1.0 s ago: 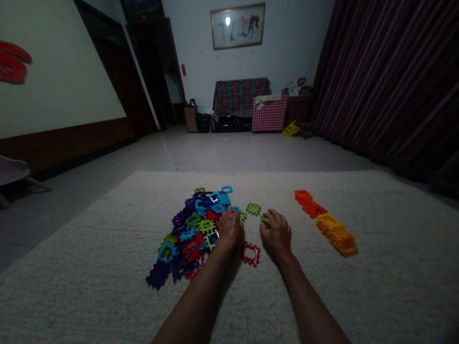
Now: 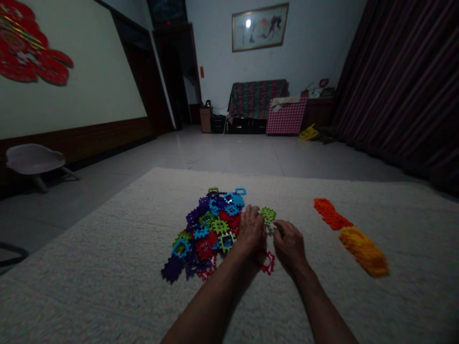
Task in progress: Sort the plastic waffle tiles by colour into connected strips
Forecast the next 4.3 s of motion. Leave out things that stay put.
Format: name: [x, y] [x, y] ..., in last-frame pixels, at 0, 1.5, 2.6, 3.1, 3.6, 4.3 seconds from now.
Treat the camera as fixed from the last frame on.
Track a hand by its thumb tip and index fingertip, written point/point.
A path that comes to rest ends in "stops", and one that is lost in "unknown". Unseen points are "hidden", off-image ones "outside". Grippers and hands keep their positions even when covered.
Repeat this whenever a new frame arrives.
green waffle tile: [268, 227] [281, 219] stops
left hand: [261, 226]/[263, 223] [255, 224]/[260, 223] [212, 231]/[217, 224] [220, 237]/[226, 227] stops
right hand: [277, 230]/[272, 223] [279, 230]/[275, 219] [226, 246]/[228, 231] [230, 251]/[227, 238] [230, 251]/[227, 239] [240, 241]/[240, 233]

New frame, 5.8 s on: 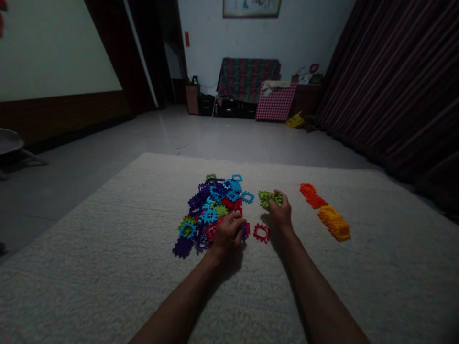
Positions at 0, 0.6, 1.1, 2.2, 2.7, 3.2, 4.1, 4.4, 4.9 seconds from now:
green window waffle tile: hidden hidden hidden [220, 213] [232, 210] [262, 206] stops
green waffle tile: hidden hidden hidden hidden [224, 214] [225, 214] [228, 215] [233, 214] [266, 199]
left hand: [238, 228]/[246, 222] [219, 213]/[226, 207] [187, 218]/[185, 216] [212, 211]/[214, 208] [218, 208]/[221, 205] [222, 217]/[222, 208] [222, 218]/[226, 213] [227, 217]/[229, 212] [205, 206]/[209, 202]

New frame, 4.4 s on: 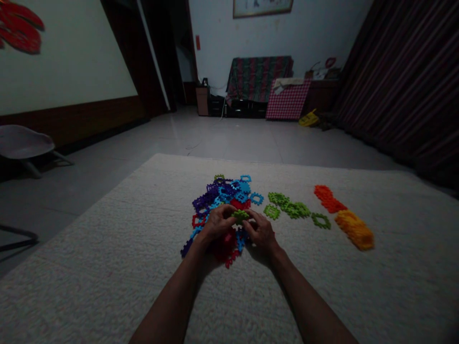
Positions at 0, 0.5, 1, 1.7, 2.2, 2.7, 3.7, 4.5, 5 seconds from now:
green waffle tile: [241, 216] [276, 202] hidden hidden hidden hidden hidden hidden hidden
green lattice waffle tile: hidden [227, 210] [227, 210] [231, 211] [247, 216] [269, 210] hidden hidden hidden
left hand: [235, 219]/[237, 214] [213, 207]/[217, 202] [223, 207]/[217, 208] [224, 209]/[221, 217] [238, 212]/[236, 216] [224, 201]/[226, 207] [214, 199]/[215, 197] [212, 198]/[209, 192] [213, 198]/[212, 198]
right hand: [244, 222]/[242, 213] [277, 203]/[275, 207] [265, 208]/[267, 205] [256, 213]/[253, 211] [249, 215]/[247, 218] [272, 206]/[271, 210] [264, 214]/[259, 209] [235, 188]/[237, 181] [233, 200]/[232, 192]

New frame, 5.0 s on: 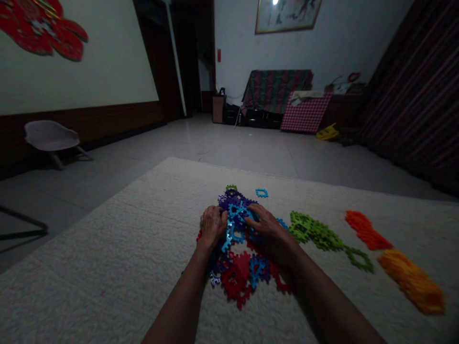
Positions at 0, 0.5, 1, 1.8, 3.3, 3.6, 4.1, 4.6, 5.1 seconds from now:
green open waffle tile: [231, 188] [230, 187] [230, 188] [251, 198] hidden hidden hidden hidden hidden
bunch of green waffle tiles: [315, 231] [315, 231] [315, 231] [315, 231] [315, 231] [308, 231] [312, 233] [302, 227] [301, 229]
left hand: [224, 212]/[223, 212] [223, 214]/[222, 212] [223, 215]/[222, 213] [224, 214]/[222, 213] [227, 213]/[229, 208] [253, 225]/[256, 218] [304, 238]/[294, 217] [299, 242]/[294, 222] [312, 285]/[308, 275]
right hand: [247, 217]/[246, 207] [232, 189]/[233, 184] [229, 191]/[230, 185] [254, 198]/[248, 195] [267, 224]/[265, 209] [310, 234]/[309, 222] [332, 240]/[337, 233] [320, 223]/[316, 217] [319, 225]/[314, 222]

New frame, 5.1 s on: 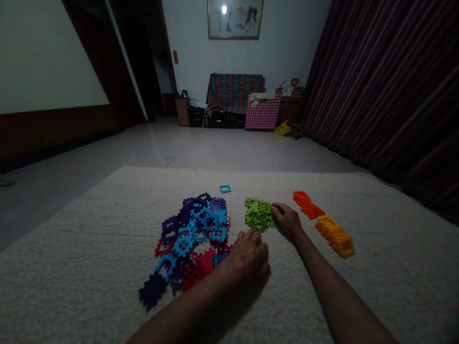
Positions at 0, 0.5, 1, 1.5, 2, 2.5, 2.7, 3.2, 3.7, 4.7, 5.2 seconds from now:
bunch of green waffle tiles: [260, 215] [259, 215] [259, 215] [260, 214] [262, 218] [269, 222] [270, 224] [270, 226] [270, 226] [268, 225] [265, 226]
green lattice waffle tile: hidden hidden hidden hidden hidden [276, 208] [280, 204] [277, 202] [277, 200] [278, 193] [278, 193]
left hand: [267, 262]/[264, 254] [221, 247]/[223, 249] [219, 269]/[222, 270] [245, 212]/[249, 202] [258, 212]/[255, 203] [257, 212]/[257, 211] [255, 214]/[258, 212] [258, 212]/[258, 210] [258, 212]/[258, 211] [256, 210]/[256, 214] [254, 209]/[256, 214]
right hand: [273, 207]/[270, 206] [274, 209]/[271, 207] [275, 209]/[271, 207] [274, 209]/[271, 206] [269, 211]/[267, 206] [277, 210]/[276, 213] [283, 204]/[281, 208] [280, 199]/[277, 201] [275, 204]/[282, 198] [271, 199]/[269, 201] [266, 217]/[261, 214]

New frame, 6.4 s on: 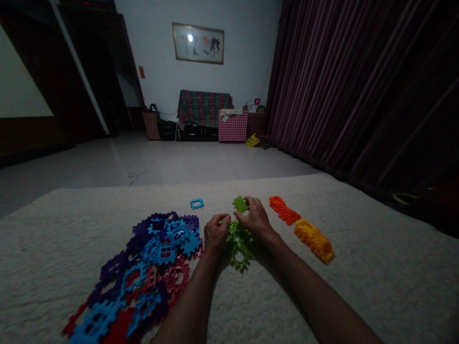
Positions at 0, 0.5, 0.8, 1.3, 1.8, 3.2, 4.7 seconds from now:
solid green waffle tile: [240, 204] [253, 200] [253, 201] [255, 202] [255, 202] [255, 202] hidden
green waffle tile: hidden hidden hidden hidden [240, 222] hidden [254, 200]
right hand: [238, 212]/[243, 200] [251, 203]/[257, 199] [250, 203]/[258, 200] [243, 230]/[240, 217] [246, 224]/[243, 226] unknown

